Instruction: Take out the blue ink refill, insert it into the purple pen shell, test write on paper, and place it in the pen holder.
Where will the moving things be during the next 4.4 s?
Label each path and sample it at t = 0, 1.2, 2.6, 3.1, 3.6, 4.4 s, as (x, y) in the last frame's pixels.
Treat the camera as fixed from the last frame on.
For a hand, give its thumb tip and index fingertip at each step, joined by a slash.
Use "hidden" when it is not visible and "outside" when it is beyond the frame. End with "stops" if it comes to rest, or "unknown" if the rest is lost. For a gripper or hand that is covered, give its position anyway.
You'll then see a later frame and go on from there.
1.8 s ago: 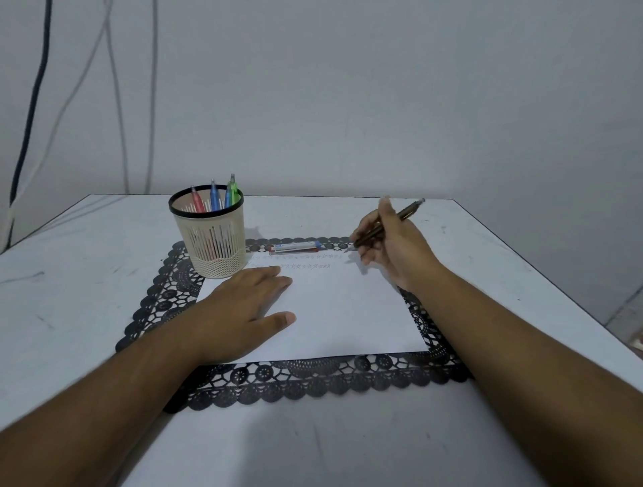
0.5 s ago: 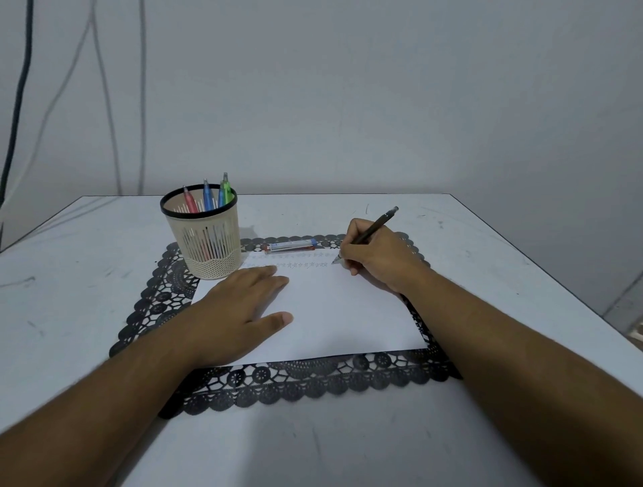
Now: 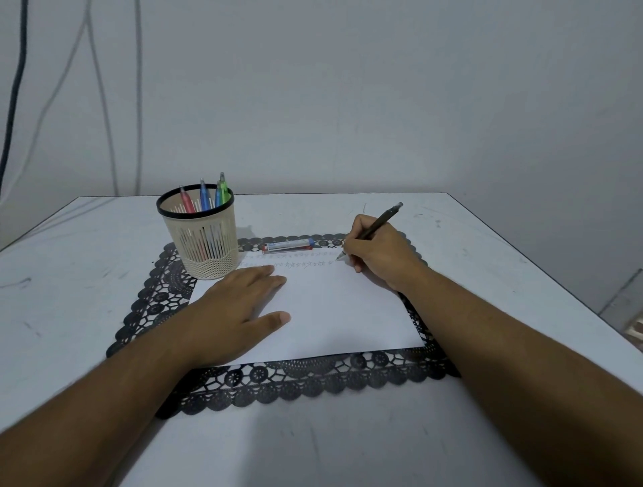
black mechanical pencil: (372, 230) (398, 203) (403, 215) (376, 231) (374, 232) (370, 232)
right hand: (347, 248)/(354, 246) (385, 192)/(383, 187) (415, 177)/(401, 213) (349, 233)/(342, 238) (347, 254)/(345, 247) (346, 251)/(349, 252)

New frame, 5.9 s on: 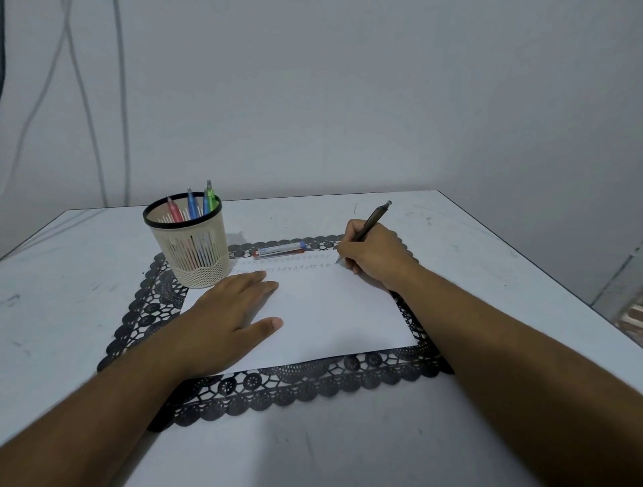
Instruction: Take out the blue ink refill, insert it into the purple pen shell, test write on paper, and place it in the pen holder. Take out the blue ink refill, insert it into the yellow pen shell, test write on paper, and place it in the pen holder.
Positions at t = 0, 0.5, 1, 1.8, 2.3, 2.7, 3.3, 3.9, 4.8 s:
black mechanical pencil: (366, 229) (388, 208) (336, 193) (184, 197) (199, 207) stops
purple mechanical pencil: (376, 254) (376, 254) (376, 254) (376, 254) (376, 254) (376, 254) (384, 254) (357, 261) (266, 291)
left hand: (278, 317)/(277, 278) (278, 317)/(277, 278) (173, 236)/(116, 182) (206, 263)/(160, 205) (178, 231)/(66, 160) (260, 282)/(260, 280) (271, 312)/(276, 281) (272, 313)/(276, 281) (275, 293)/(278, 266)
right hand: (347, 253)/(349, 254) (357, 224)/(359, 224) (327, 199)/(327, 192) (184, 181)/(170, 171) (230, 211)/(227, 204) (285, 289)/(301, 298) (388, 264)/(410, 254) (358, 270)/(366, 260) (267, 287)/(280, 296)

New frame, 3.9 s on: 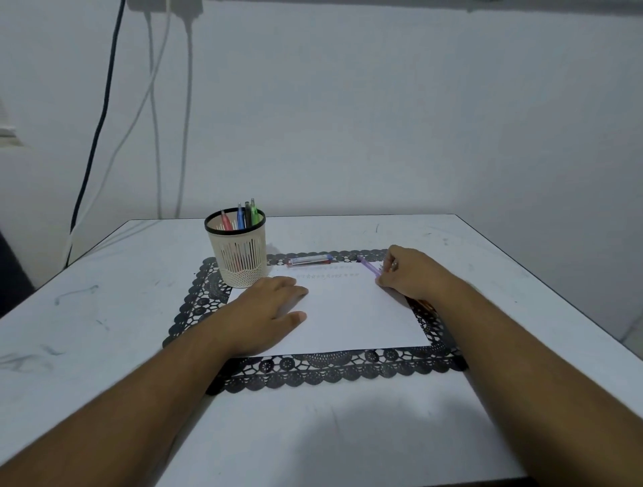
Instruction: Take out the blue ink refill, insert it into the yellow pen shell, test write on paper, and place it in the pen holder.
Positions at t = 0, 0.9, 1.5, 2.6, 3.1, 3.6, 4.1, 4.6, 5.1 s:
purple mechanical pencil: (378, 272) (302, 289) (291, 280) (290, 298) (293, 307) (294, 298) (307, 300) stops
lead refill case with blue cap: (310, 259) (310, 259) (310, 259) (310, 259) (310, 259) (310, 259) (310, 259) (307, 260) (312, 242)
left hand: (304, 310)/(307, 285) (308, 292)/(312, 270) (292, 286)/(290, 280) (294, 300)/(291, 300) (306, 305)/(293, 312) (300, 295)/(293, 303) (301, 297)/(316, 295) (294, 298)/(302, 299) (300, 297)/(307, 296)
right hand: (378, 281)/(386, 272) (302, 287)/(312, 295) (319, 271)/(318, 277) (313, 289)/(312, 295) (334, 292)/(332, 297) (323, 290)/(322, 297) (347, 257)/(345, 265) (321, 255)/(312, 249) (318, 251)/(314, 245)

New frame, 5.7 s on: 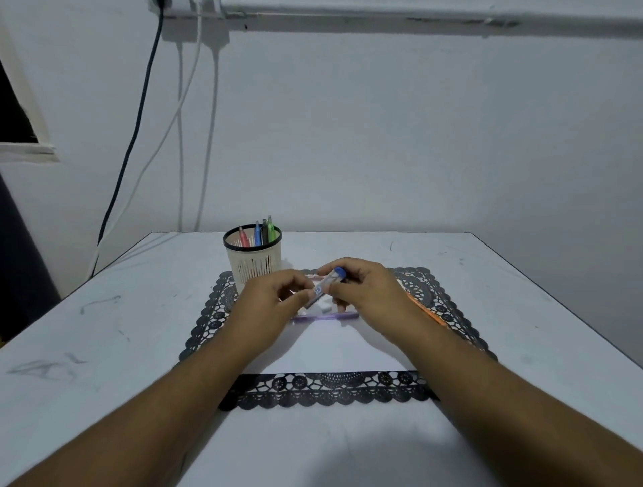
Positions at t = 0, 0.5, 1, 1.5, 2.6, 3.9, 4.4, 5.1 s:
lead refill case with blue cap: (325, 285) (320, 277) (311, 271) (309, 275) (308, 271) (311, 284) (313, 283) (297, 268)
left hand: (310, 291)/(314, 289) (303, 285)/(316, 292) (297, 279)/(308, 290) (295, 277)/(314, 275) (294, 263)/(307, 262) (313, 295)/(318, 297) (316, 295)/(319, 296) (295, 275)/(308, 271)
right hand: (327, 288)/(320, 277) (342, 259)/(321, 266) (336, 265)/(330, 269) (333, 275)/(329, 278) (323, 287)/(318, 283) (337, 266)/(329, 266) (338, 267)/(332, 267) (364, 287)/(354, 260)

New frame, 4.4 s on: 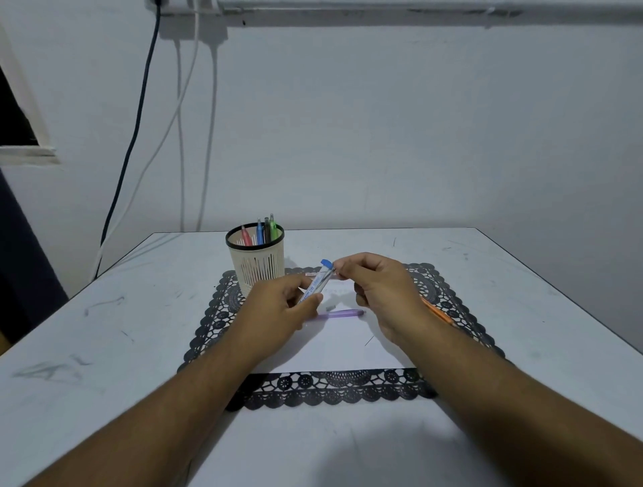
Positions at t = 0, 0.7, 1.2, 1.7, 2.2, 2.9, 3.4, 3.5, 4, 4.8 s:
purple mechanical pencil: (329, 314) (329, 314) (329, 314) (329, 314) (329, 314) (329, 314) (329, 314) (329, 314) (330, 316) (328, 285)
lead refill case with blue cap: (316, 281) (301, 266) (304, 262) (307, 273) (309, 270) (339, 262) (334, 267) (333, 268) (327, 273) (327, 273)
thin pencil lead: (370, 340) (370, 340) (370, 340) (372, 341) (371, 311) (373, 280) (375, 273) (376, 273) (370, 273) (356, 265)
left hand: (320, 293)/(323, 294) (298, 273)/(312, 269) (305, 271)/(313, 247) (306, 275)/(313, 258) (307, 272)/(316, 256) (329, 262)/(340, 257) (338, 270)/(332, 273) (336, 267)/(339, 259) (320, 315)/(322, 316) (315, 293)/(317, 301)
right hand: (341, 264)/(336, 265) (368, 284)/(358, 257) (375, 289)/(366, 288) (374, 340)/(369, 342) (373, 304)/(373, 308) (382, 282)/(373, 284) (384, 273)/(376, 275) (385, 272)/(378, 273) (376, 275)/(371, 275) (364, 266)/(358, 263)

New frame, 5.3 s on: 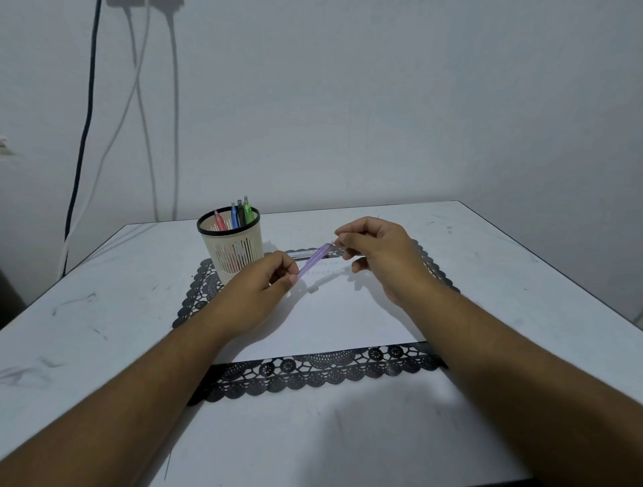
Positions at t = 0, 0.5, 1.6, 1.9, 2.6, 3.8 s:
purple mechanical pencil: (308, 265) (309, 266) (310, 262) (310, 263) (299, 252) (310, 261)
small pencil end cap: (312, 289) (312, 289) (312, 289) (312, 289) (312, 289) (335, 235)
right hand: (344, 240)/(339, 236) (343, 240)/(338, 236) (342, 241)/(338, 238) (341, 241)/(336, 239) (321, 277)/(312, 271) (340, 232)/(337, 234)

